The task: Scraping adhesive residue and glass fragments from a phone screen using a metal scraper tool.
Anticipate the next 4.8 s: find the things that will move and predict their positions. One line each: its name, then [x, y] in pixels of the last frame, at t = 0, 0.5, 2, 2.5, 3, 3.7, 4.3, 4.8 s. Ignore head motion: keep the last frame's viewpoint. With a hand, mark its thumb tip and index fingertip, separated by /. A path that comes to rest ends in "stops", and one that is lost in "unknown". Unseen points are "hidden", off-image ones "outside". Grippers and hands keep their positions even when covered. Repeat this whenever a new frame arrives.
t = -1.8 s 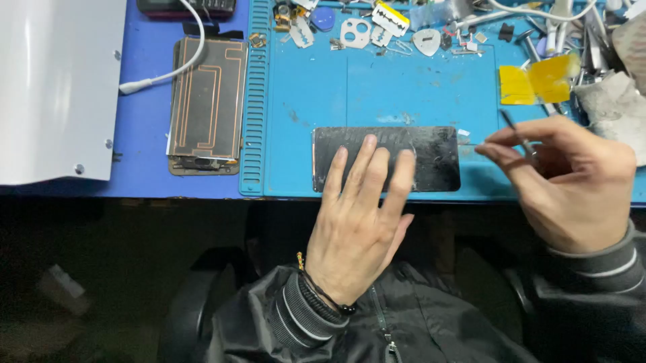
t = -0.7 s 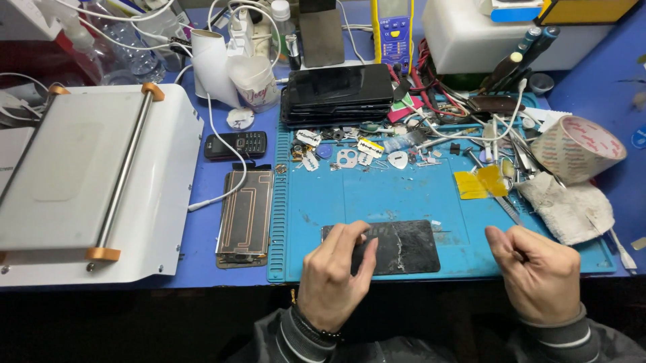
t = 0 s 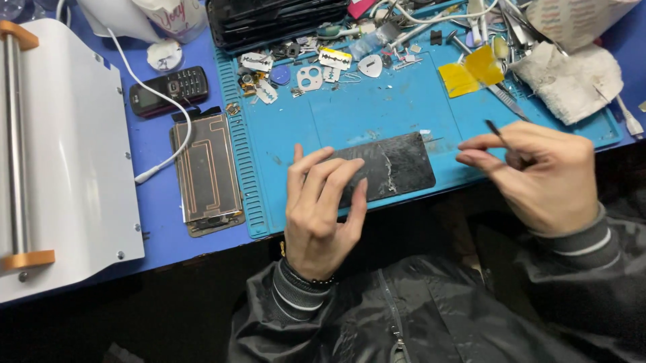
metal scraper tool: [508, 146] [396, 104] [487, 145] [499, 178] [525, 178] [483, 181] [482, 180] [477, 181]
left hand: [361, 185]/[362, 162] [360, 189]/[361, 167] [362, 187]/[370, 183] [359, 188]/[357, 194] [358, 190]/[356, 194] [356, 191]/[355, 191] [355, 196]/[359, 190] [355, 197]/[360, 189]
right hand: [463, 158]/[469, 150] [411, 106]/[377, 94] [473, 164]/[481, 120] [475, 192]/[483, 187] [516, 188]/[503, 171] [476, 188]/[467, 173] [474, 193]/[463, 174] [459, 187]/[462, 177]

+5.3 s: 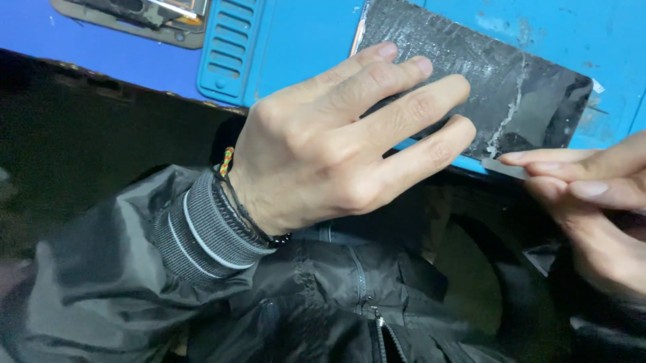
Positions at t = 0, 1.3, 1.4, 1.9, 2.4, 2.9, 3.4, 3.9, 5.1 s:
left hand: [439, 125]/[458, 116] [440, 122]/[463, 113] [440, 123]/[459, 114] [440, 121]/[462, 112] [441, 123]/[463, 114] [443, 121]/[465, 116] [443, 124]/[465, 116] [440, 124]/[466, 115] [448, 121]/[471, 111]
right hand: [546, 196]/[579, 182] [551, 189]/[574, 177] [536, 186]/[553, 186] [534, 192]/[554, 190] [537, 188]/[547, 191] [550, 192]/[570, 183] [556, 196]/[587, 184] [547, 186]/[540, 193] [551, 180]/[544, 186]

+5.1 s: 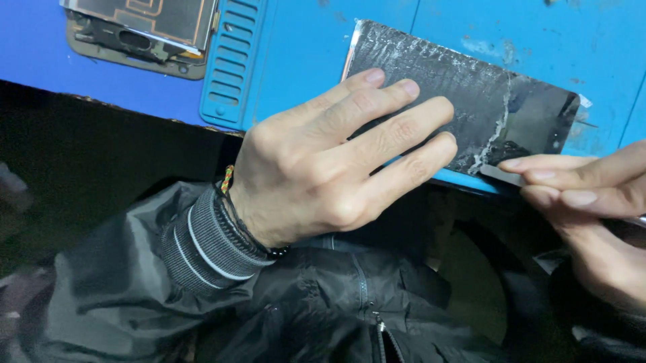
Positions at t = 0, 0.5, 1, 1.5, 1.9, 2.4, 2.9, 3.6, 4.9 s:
metal scraper tool: [580, 201] [585, 201] [583, 200] [582, 197] [574, 195] [582, 194] [584, 194] [572, 191] [586, 193]
right hand: [541, 188]/[535, 193] [550, 191]/[541, 194] [543, 188]/[542, 199] [543, 186]/[539, 191] [534, 180]/[544, 190] [544, 178]/[551, 187] [544, 178]/[563, 187] [527, 178]/[547, 194] [547, 179]/[557, 180]

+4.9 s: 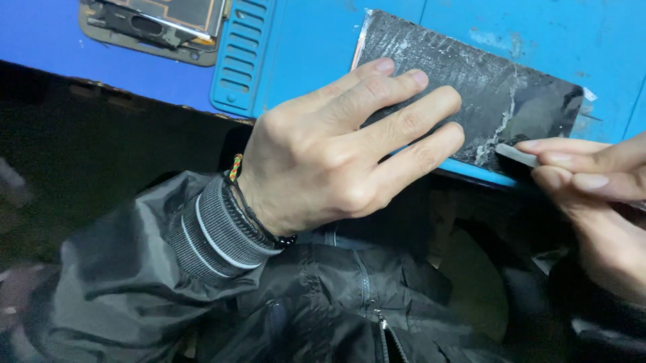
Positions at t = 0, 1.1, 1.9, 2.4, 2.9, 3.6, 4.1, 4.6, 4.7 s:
metal scraper tool: [591, 187] [581, 183] [580, 191] [584, 196] [582, 191] [571, 192] [572, 193] [570, 199] [570, 200]
right hand: [552, 173]/[563, 173] [540, 164]/[548, 177] [539, 176]/[554, 190] [547, 186]/[556, 187] [542, 182]/[535, 183] [534, 188]/[547, 187] [533, 187]/[543, 188] [529, 192]/[528, 189] [531, 195]/[539, 196]

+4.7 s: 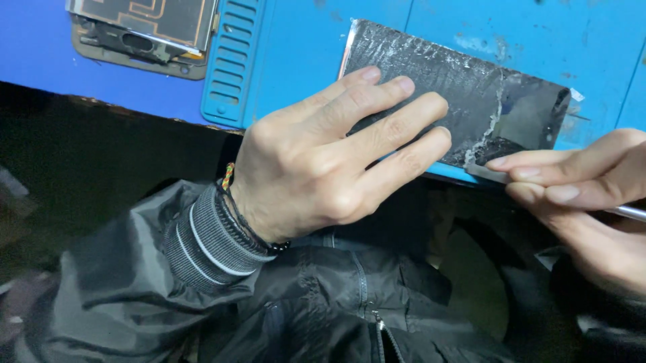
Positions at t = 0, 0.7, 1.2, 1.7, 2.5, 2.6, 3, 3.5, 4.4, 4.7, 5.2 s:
metal scraper tool: [567, 197] [564, 199] [572, 195] [573, 198] [574, 194] [552, 202] [562, 200] [552, 204] [564, 201] stops
right hand: [528, 192]/[536, 194] [525, 191]/[537, 181] [535, 189]/[545, 187] [538, 189]/[559, 192] [542, 190]/[556, 187] [521, 204]/[531, 202] [525, 195]/[523, 201] [514, 198]/[517, 210] [530, 200]/[545, 194] [524, 197]/[537, 190] [526, 200]/[546, 190]

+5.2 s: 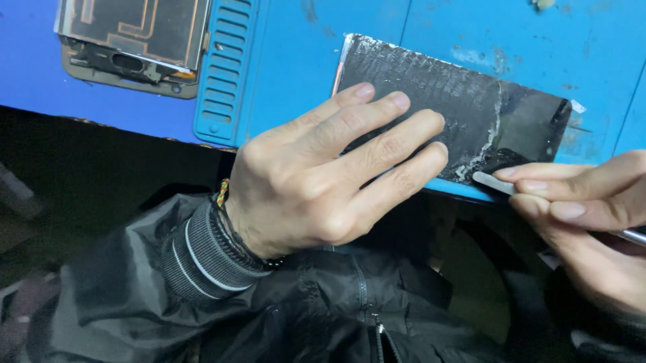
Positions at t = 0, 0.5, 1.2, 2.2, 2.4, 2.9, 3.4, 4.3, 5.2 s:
right hand: [533, 209]/[555, 200] [520, 195]/[534, 217] [525, 187]/[527, 197] [530, 208]/[528, 209] [526, 205]/[542, 223] [516, 211]/[549, 213] [524, 209]/[534, 229] [519, 209]/[525, 222] [521, 213]/[524, 227]

